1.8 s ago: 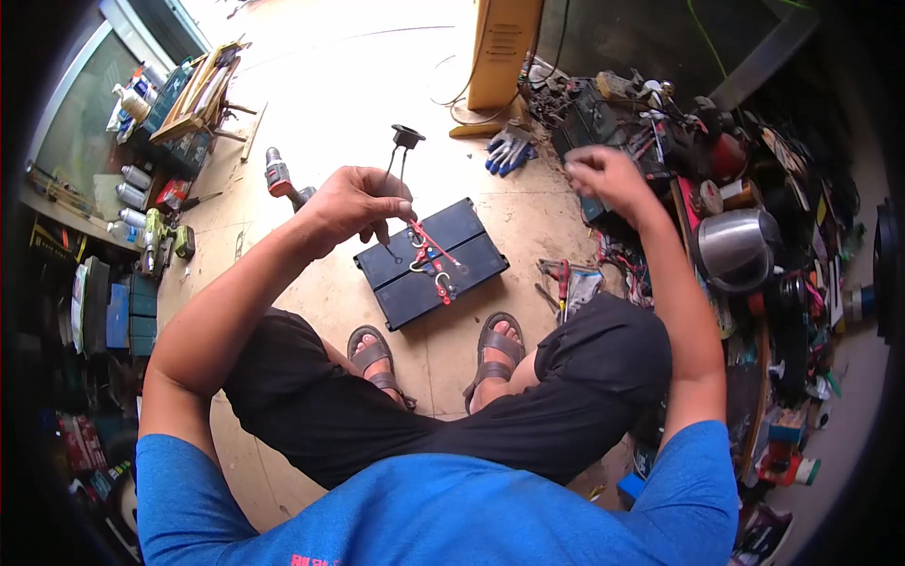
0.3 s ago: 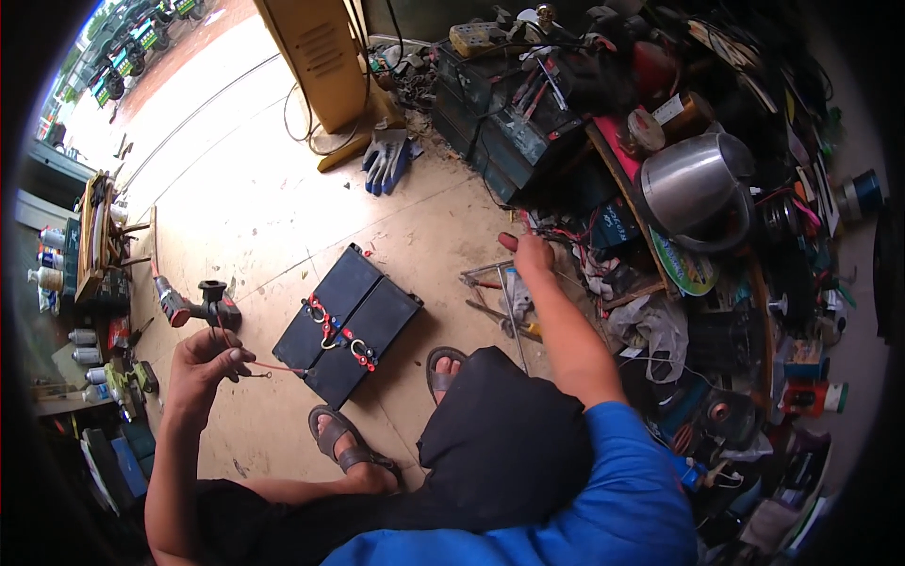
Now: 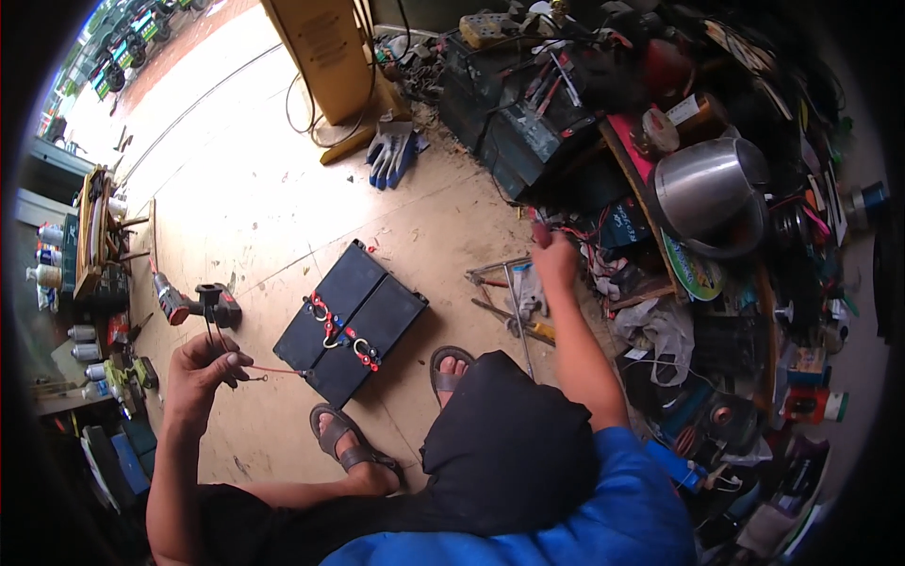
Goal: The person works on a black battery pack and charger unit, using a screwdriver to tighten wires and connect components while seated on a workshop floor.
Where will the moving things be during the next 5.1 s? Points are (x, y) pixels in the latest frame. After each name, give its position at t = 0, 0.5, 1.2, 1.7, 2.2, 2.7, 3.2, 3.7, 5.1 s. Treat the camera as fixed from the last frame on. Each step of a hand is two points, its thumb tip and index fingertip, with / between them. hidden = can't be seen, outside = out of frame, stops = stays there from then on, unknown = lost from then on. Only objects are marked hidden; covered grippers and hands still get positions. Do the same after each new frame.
black charging socket with red and black wires: (216, 331) (228, 320) (235, 313) (197, 360) (125, 317) (189, 375) (222, 393) (241, 432) (249, 399)
red-handled screwdriver with yellow collar: (542, 235) (549, 234) (326, 258) (202, 358) (229, 348) (235, 330) (225, 340) (217, 351) (153, 450)
left hand: (238, 354)/(235, 354) (249, 346)/(247, 342) (239, 314)/(263, 319) (166, 340)/(190, 330) (134, 320)/(151, 298) (201, 301)/(217, 295) (207, 368)/(217, 340) (200, 389)/(219, 366) (224, 337)/(241, 343)
right hand: (537, 242)/(547, 240) (546, 243)/(554, 241) (309, 313)/(308, 298) (196, 382)/(211, 369) (215, 372)/(210, 340) (217, 360)/(224, 333) (209, 371)/(217, 344) (206, 375)/(204, 359) (165, 459)/(86, 431)

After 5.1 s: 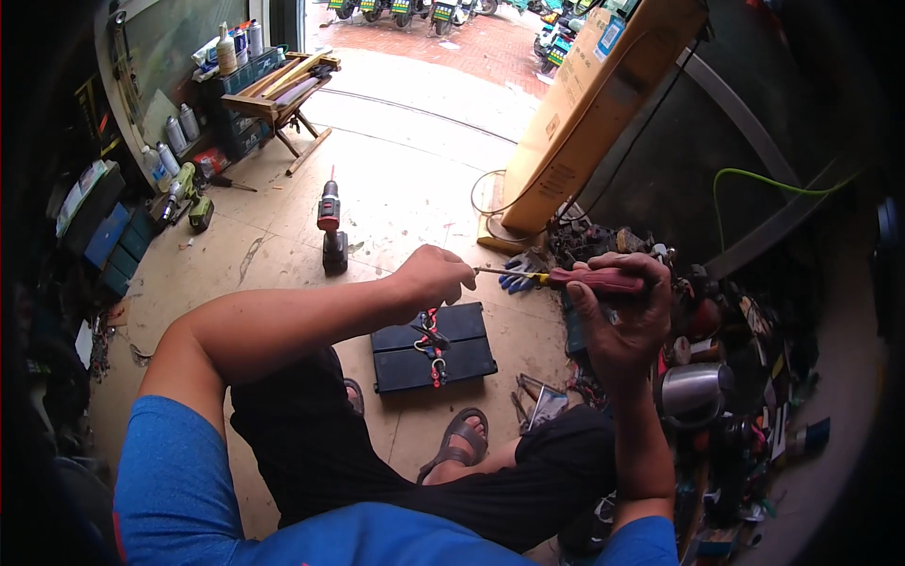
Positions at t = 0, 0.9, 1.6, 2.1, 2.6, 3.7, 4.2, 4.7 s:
black charging socket with red and black wires: (427, 320) (425, 320) (428, 312) (426, 317) (438, 350) hidden hidden (473, 377)
red-handled screwdriver with yellow collar: (568, 280) (543, 288) (553, 278) (533, 290) (540, 296) (469, 334) (463, 332) (457, 335)
left hand: (471, 277)/(470, 289) (464, 271)/(459, 281) (466, 256)/(463, 266) (468, 268)/(462, 277) (475, 309)/(476, 311) (454, 362)/(459, 364) (452, 358)/(456, 361) (450, 357)/(468, 365)
right hand: (579, 287)/(620, 256) (554, 304)/(579, 285) (564, 297)/(588, 287) (555, 305)/(566, 307) (546, 297)/(558, 281) (475, 341)/(473, 329) (471, 336)/(469, 325) (463, 340)/(460, 329)

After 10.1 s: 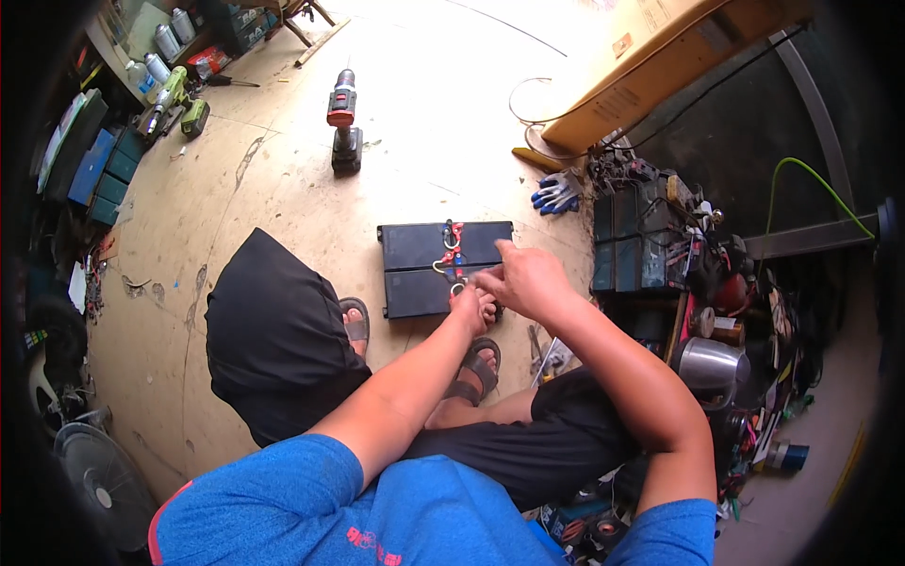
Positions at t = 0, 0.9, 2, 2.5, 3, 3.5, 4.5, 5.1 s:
black charging socket with red and black wires: (496, 308) (493, 307) (473, 290) (482, 289) (481, 286) (507, 307) (487, 295) (487, 295)
red-handled screwdriver with yellow collar: (492, 272) (488, 267) (479, 270) (486, 278) (489, 269) (522, 281) (594, 235) (583, 240)
left hand: (469, 276)/(492, 286) (473, 278)/(493, 289) (494, 299)/(495, 310) (510, 318)/(509, 315) (511, 299)/(517, 302) (512, 296)/(515, 297) (489, 193)/(508, 192) (488, 194)/(502, 199)
right hand: (491, 274)/(506, 264) (491, 271)/(509, 264) (481, 274)/(499, 268) (489, 286)/(499, 278) (493, 276)/(502, 263) (490, 262)/(508, 254) (613, 252)/(616, 238) (604, 266)/(609, 244)

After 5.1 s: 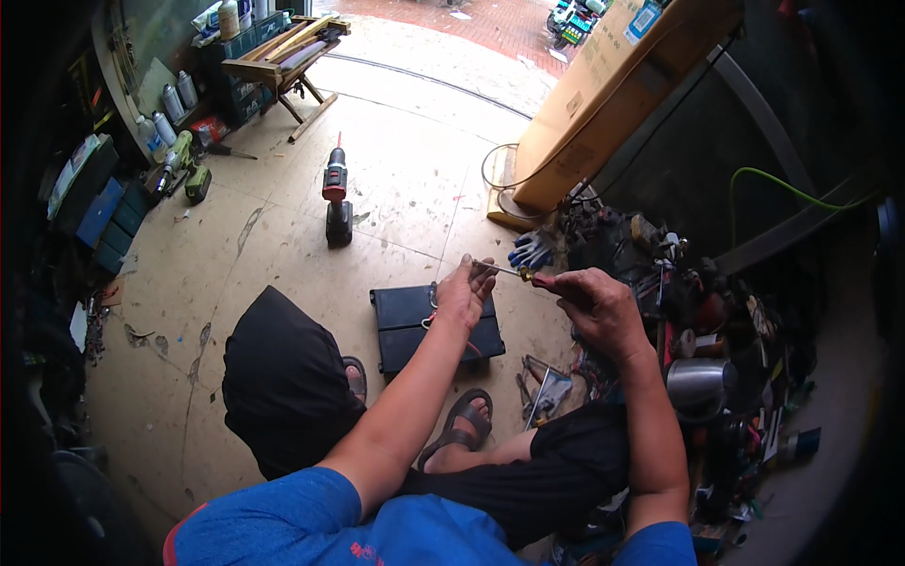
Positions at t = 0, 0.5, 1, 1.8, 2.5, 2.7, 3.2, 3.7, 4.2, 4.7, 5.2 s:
black charging socket with red and black wires: (472, 345) (471, 343) (490, 340) (484, 344) (484, 343) (486, 343) (486, 343) (485, 346) (494, 350) (487, 347) (487, 347)
red-handled screwdriver with yellow collar: (546, 282) (550, 281) (559, 268) (524, 297) (490, 307) (490, 307) (480, 308) (466, 308) (474, 308) (464, 305) (464, 305)
left hand: (466, 256)/(479, 260) (472, 255)/(483, 263) (500, 337)/(486, 329) (459, 323)/(462, 322) stops
right hand: (567, 301)/(568, 281) (569, 284)/(569, 283) (584, 275)/(581, 273) (538, 299)/(539, 295) (500, 312)/(506, 303) (500, 311)/(506, 302) (487, 315)/(488, 301) (471, 313)/(477, 302) (464, 308)/(476, 298) stops

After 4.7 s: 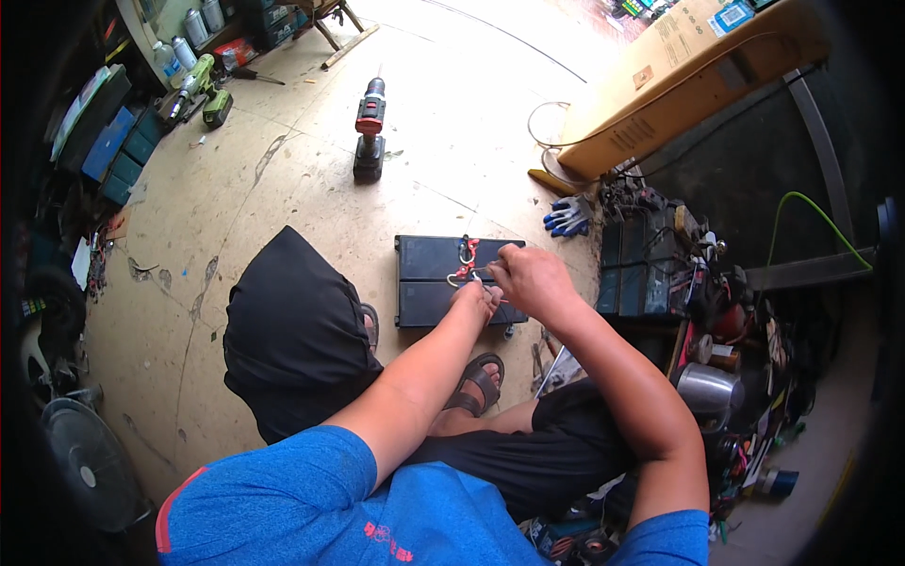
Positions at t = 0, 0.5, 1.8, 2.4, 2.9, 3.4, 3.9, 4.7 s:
black charging socket with red and black wires: (506, 308) (506, 309) (482, 317) (494, 314) stops

